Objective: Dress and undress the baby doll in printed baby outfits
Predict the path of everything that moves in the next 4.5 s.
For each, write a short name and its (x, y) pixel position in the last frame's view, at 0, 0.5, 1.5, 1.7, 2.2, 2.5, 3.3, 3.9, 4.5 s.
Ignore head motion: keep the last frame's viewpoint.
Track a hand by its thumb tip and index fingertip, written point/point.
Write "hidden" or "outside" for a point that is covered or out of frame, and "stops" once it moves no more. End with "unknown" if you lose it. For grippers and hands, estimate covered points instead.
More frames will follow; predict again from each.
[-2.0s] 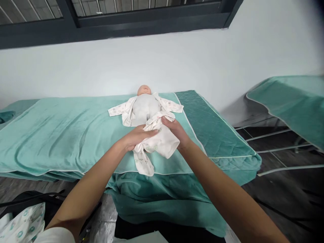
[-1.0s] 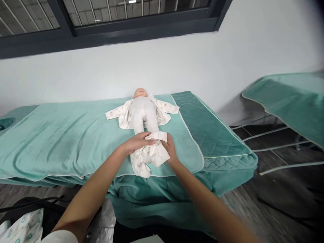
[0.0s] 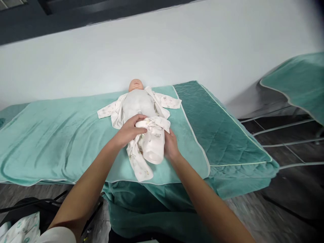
white printed baby pants: (148, 143) (144, 133) (139, 129) (139, 131) (141, 129) (140, 130) (144, 125) (141, 126) (142, 128)
left hand: (147, 131)/(150, 121) (143, 117)/(141, 113) (136, 118)/(133, 117) (134, 115)/(132, 116) (140, 123)/(139, 117) (137, 117)/(136, 116) (143, 121)/(141, 113) (136, 119)/(136, 116) (136, 121)/(137, 117)
right hand: (160, 129)/(156, 124) (156, 116)/(157, 113) (135, 113)/(140, 113) (136, 124)/(139, 122) (138, 109)/(143, 111) (137, 124)/(138, 120) (136, 112)/(140, 113) (139, 121)/(137, 120) (138, 121)/(140, 119)

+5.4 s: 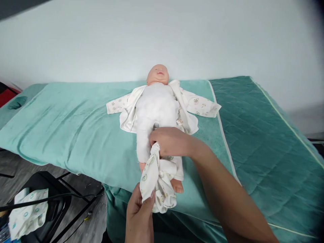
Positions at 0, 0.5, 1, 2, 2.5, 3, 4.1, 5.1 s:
white printed baby pants: (158, 179) (152, 177) (153, 176) (153, 154) (154, 150) (156, 147) (157, 145) (157, 143)
left hand: (153, 187)/(150, 175) (140, 183)/(138, 173) (142, 181)/(144, 180) (134, 131)/(136, 127) (137, 126)/(139, 121) (130, 119)/(138, 122) (141, 127)/(140, 129) (144, 122)/(143, 123)
right hand: (157, 152)/(156, 150) (155, 156)/(157, 153) (155, 155)/(159, 153) (155, 143)/(158, 142) (152, 132)/(156, 133) (159, 127)/(161, 125) (171, 107)/(173, 110) (169, 112)/(165, 110)

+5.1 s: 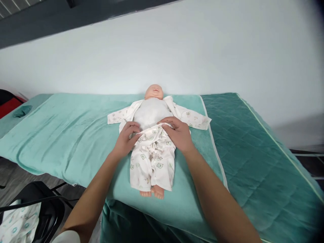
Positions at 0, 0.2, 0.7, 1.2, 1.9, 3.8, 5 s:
white printed baby pants: (152, 155) (152, 152) (150, 141) (151, 145) (156, 148) (151, 148) (152, 148)
left hand: (141, 134)/(140, 134) (136, 121)/(135, 123) (134, 108)/(132, 109) (137, 115)/(138, 114) (139, 120)/(139, 114) (138, 114)/(141, 114) (137, 116)/(139, 112)
right hand: (164, 125)/(160, 124) (163, 126)/(161, 124) (173, 117)/(174, 117) (170, 118)/(173, 115) (169, 113)/(175, 117) (164, 122)/(163, 118) (166, 122)/(167, 118)

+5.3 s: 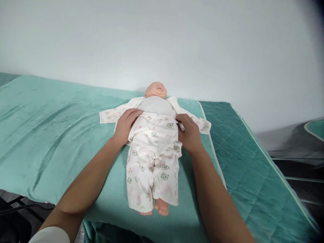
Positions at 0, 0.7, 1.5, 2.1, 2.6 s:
left hand: (141, 121)/(145, 114) (155, 115)/(153, 118) (142, 105)/(139, 108) (142, 105)/(140, 108) (140, 107)/(138, 109)
right hand: (176, 125)/(172, 123) (170, 119)/(167, 121) (169, 118)/(170, 123) (173, 111)/(172, 116) (170, 112)/(172, 115)

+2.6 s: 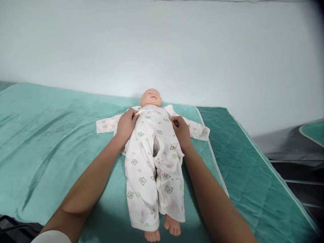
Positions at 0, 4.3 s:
left hand: (138, 115)/(136, 117) (136, 123)/(140, 123)
right hand: (169, 120)/(171, 123) (163, 130)/(162, 130)

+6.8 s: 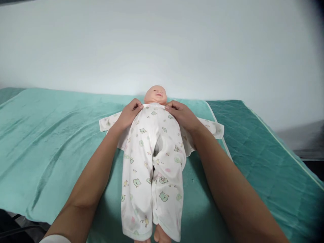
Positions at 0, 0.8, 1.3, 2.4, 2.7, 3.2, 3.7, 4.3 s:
white printed baby pants: (153, 165) (152, 156) (153, 160) (152, 158) (153, 166) (153, 176) (152, 171) (153, 176)
baby doll: (155, 136) (153, 135) (155, 157) stops
left hand: (143, 106)/(141, 109) (135, 119)/(140, 111) (120, 172)/(123, 169) (163, 230)/(170, 226) (159, 228)/(166, 230) outside outside/(141, 235) outside
right hand: (165, 107)/(167, 112) (175, 125)/(170, 116) (159, 238)/(152, 223) (174, 222)/(168, 217) outside outside outside outside

